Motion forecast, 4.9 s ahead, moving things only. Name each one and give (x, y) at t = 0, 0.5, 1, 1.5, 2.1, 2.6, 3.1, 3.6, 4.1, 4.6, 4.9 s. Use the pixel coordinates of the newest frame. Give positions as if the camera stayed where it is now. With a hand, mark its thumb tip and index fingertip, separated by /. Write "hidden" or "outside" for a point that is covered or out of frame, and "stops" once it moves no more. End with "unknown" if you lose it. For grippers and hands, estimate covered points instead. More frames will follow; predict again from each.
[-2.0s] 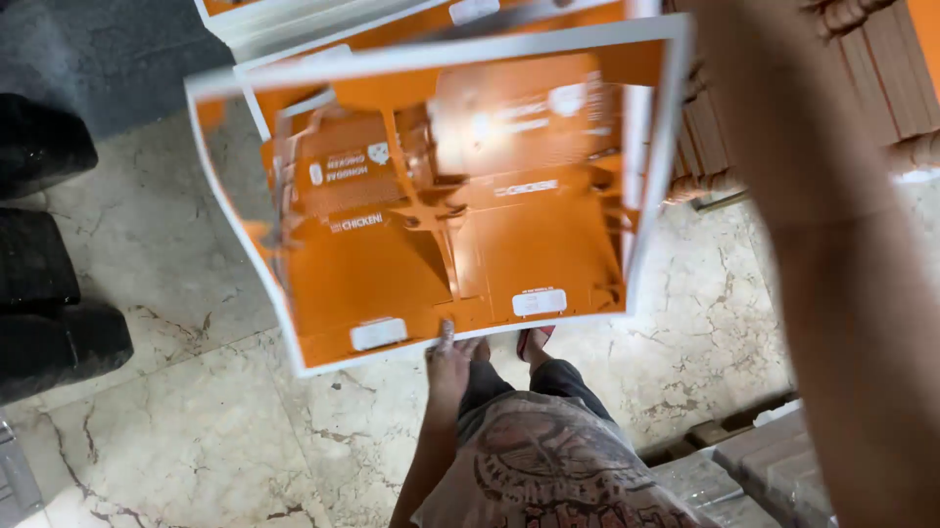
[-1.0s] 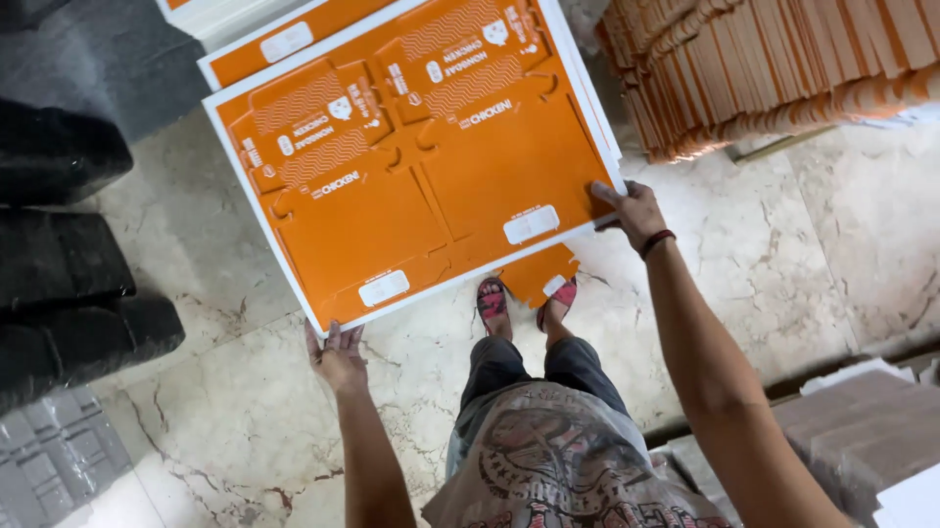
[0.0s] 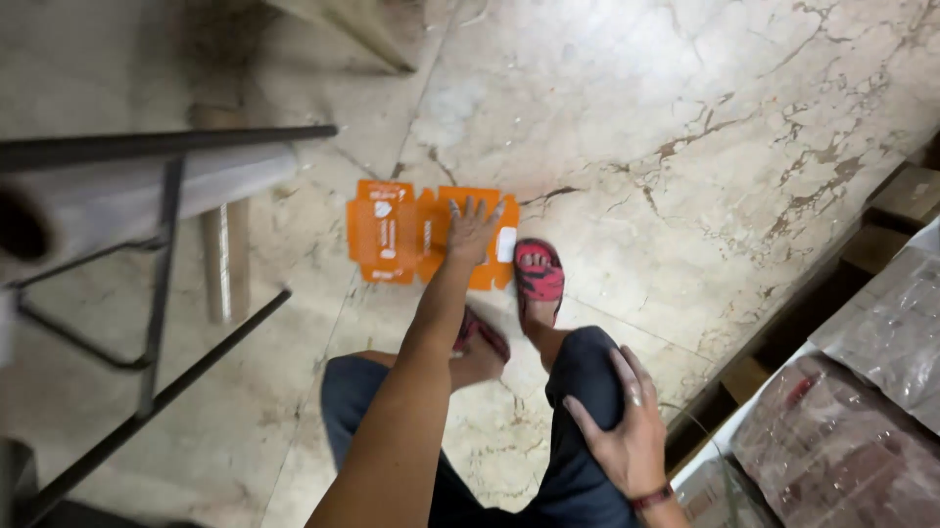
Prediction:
single flat orange box blank: (432, 235) (439, 232) (430, 244) (513, 340) hidden hidden hidden hidden hidden hidden hidden
left hand: (487, 259)/(502, 201) (469, 226)/(487, 171) (441, 221)/(444, 222) (527, 328)/(533, 292) unknown
right hand: (571, 402)/(612, 350) (598, 318)/(659, 290) (594, 333)/(659, 291) (614, 443)/(757, 408) unknown

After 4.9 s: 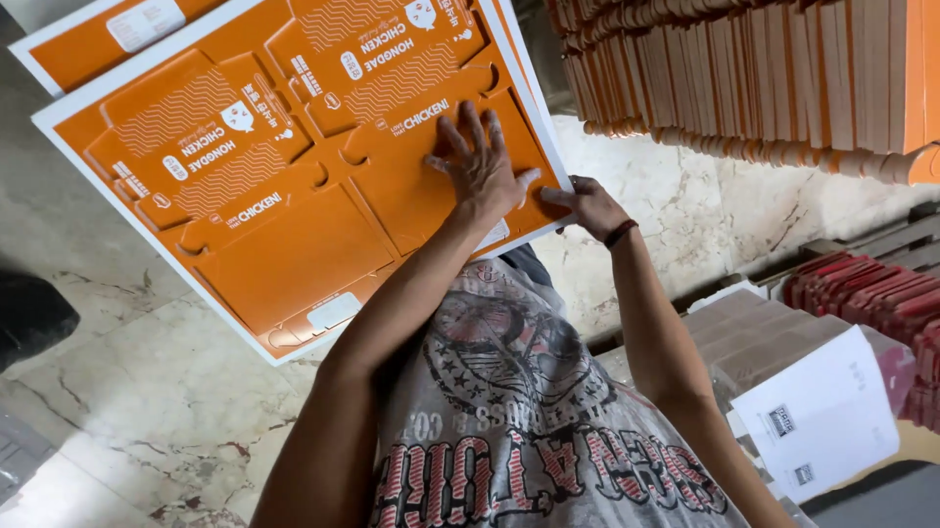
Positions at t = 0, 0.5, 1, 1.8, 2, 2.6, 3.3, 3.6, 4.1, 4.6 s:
orange die-cut sheets with white border: (331, 158) (335, 158) (332, 161) (334, 163) (341, 165) (336, 165) (342, 163) (346, 175) (357, 162) (355, 179)
left hand: (535, 175)/(490, 116) (535, 167)/(495, 105) (516, 194)/(504, 128) (532, 197)/(520, 127) (526, 204)/(521, 136) (433, 261)/(467, 231) (430, 240)/(461, 188) (442, 255)/(470, 193) (503, 293)/(508, 233) (500, 319)/(488, 288)
right hand: (539, 193)/(544, 197) (548, 196)/(560, 204) (539, 195)/(552, 188) (540, 269)/(552, 267) (544, 283)/(554, 274) (445, 246)/(443, 254) (410, 290)/(402, 290) (400, 294)/(396, 294) (569, 228)/(564, 224) (522, 228)/(500, 240)

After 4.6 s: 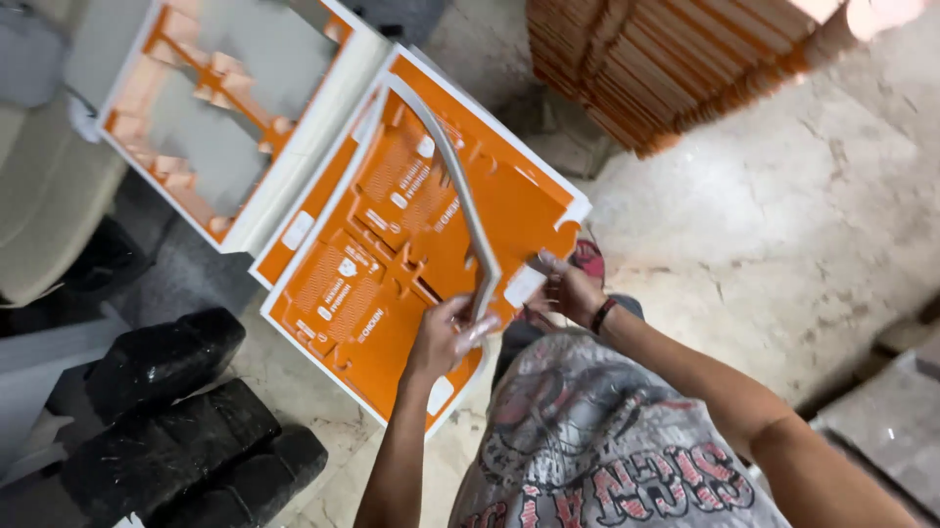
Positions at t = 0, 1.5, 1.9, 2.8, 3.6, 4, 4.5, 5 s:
bunch of flat orange box blanks: (467, 213) outside outside hidden hidden hidden hidden hidden
left hand: (502, 323)/(491, 302) (518, 275)/(501, 258) (393, 410)/(379, 436) (403, 353)/(361, 349) (430, 345)/(406, 307) (439, 349)/(411, 307) (449, 342)/(414, 301) (446, 342)/(422, 298)
right hand: (538, 249)/(532, 269) outside (915, 29)/(912, 59) (452, 330)/(461, 322) (452, 342)/(473, 339) (467, 332)/(486, 334) (455, 326)/(464, 329) (455, 339)/(469, 345)

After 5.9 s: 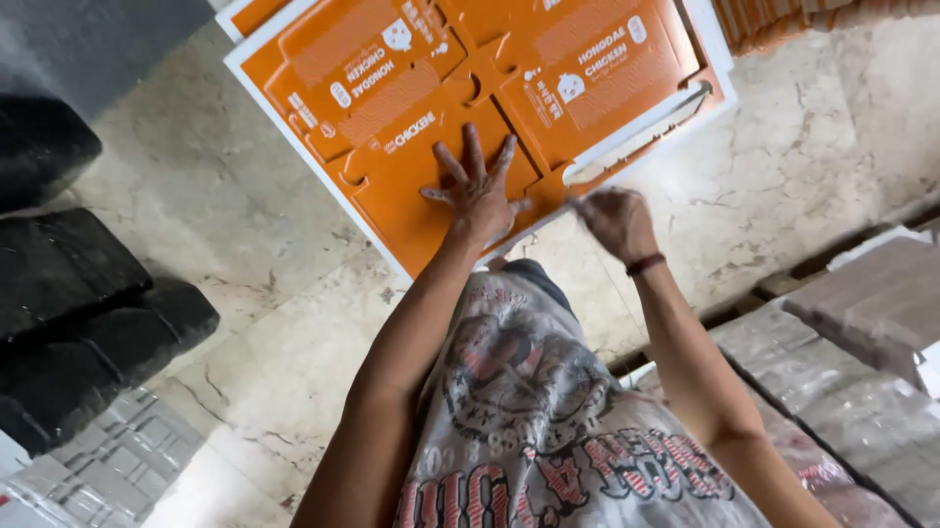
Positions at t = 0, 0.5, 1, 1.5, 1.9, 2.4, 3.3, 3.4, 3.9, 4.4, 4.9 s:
orange die-cut sheets with white border: (482, 85) (467, 80) (474, 70) (476, 89) (484, 79) (485, 86) (476, 99) (470, 96) (479, 100) (464, 127) (452, 134)
left hand: (519, 208)/(508, 143) (522, 207)/(500, 145) (526, 205)/(503, 139) (503, 204)/(506, 141) (510, 200)/(504, 146) (455, 248)/(504, 216) (448, 215)/(512, 207) (452, 210)/(514, 207) (475, 223)/(515, 207) (429, 265)/(487, 234) (438, 267)/(486, 221)
right hand: (569, 213)/(573, 219) (510, 191)/(548, 177) (517, 188)/(549, 180) (556, 208)/(568, 202) (549, 198)/(560, 198) (536, 211)/(542, 236) (513, 210)/(520, 255) (515, 210)/(520, 248) (521, 223)/(522, 249) (450, 264)/(451, 274) (436, 279)/(432, 285)

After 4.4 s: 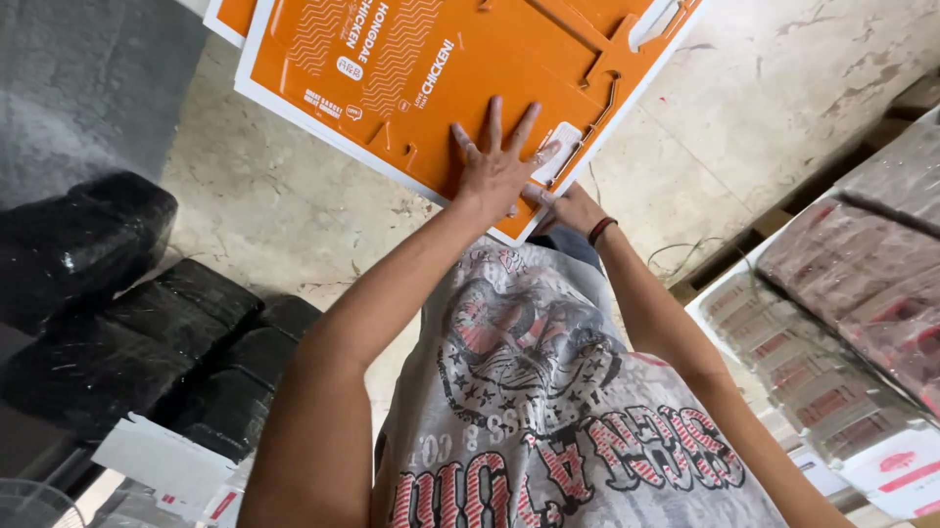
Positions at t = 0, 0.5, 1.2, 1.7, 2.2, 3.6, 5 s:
orange die-cut sheets with white border: (492, 22) (481, 33) outside outside outside outside outside
bunch of flat orange box blanks: hidden hidden (423, 90) (445, 73) (458, 58) (441, 76) (447, 76)
left hand: (502, 199)/(557, 142) (513, 198)/(551, 127) (464, 170)/(405, 119) (448, 175)/(379, 165) (452, 172)/(387, 165) (400, 161)/(362, 123) (402, 160)/(367, 115)
right hand: (524, 190)/(527, 201) (515, 211)/(511, 219) (546, 218)/(546, 222) outside outside outside outside

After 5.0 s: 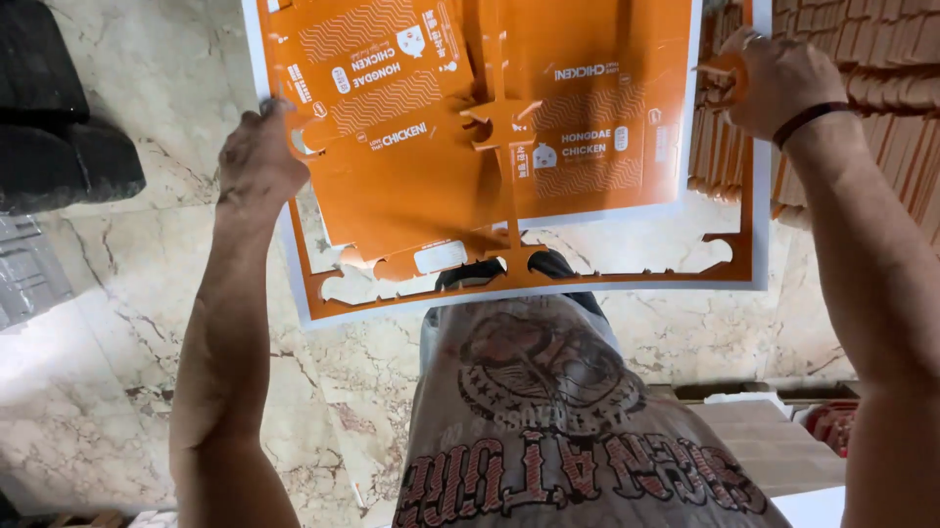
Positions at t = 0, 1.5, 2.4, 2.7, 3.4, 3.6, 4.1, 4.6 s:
orange die-cut sheets with white border: (502, 117) outside outside stops
bunch of flat orange box blanks: (397, 139) (397, 139) (397, 139) (408, 136) (389, 142) (408, 84) (439, 92) outside
left hand: (281, 165)/(287, 114) outside outside (322, 155)/(281, 147) (288, 214)/(270, 196) (285, 187)/(230, 143) (360, 180)/(353, 159) outside
right hand: (740, 107)/(721, 66) outside outside (478, 161)/(493, 106) (457, 192)/(463, 169) (489, 146)/(500, 112) (559, 169)/(567, 127) outside

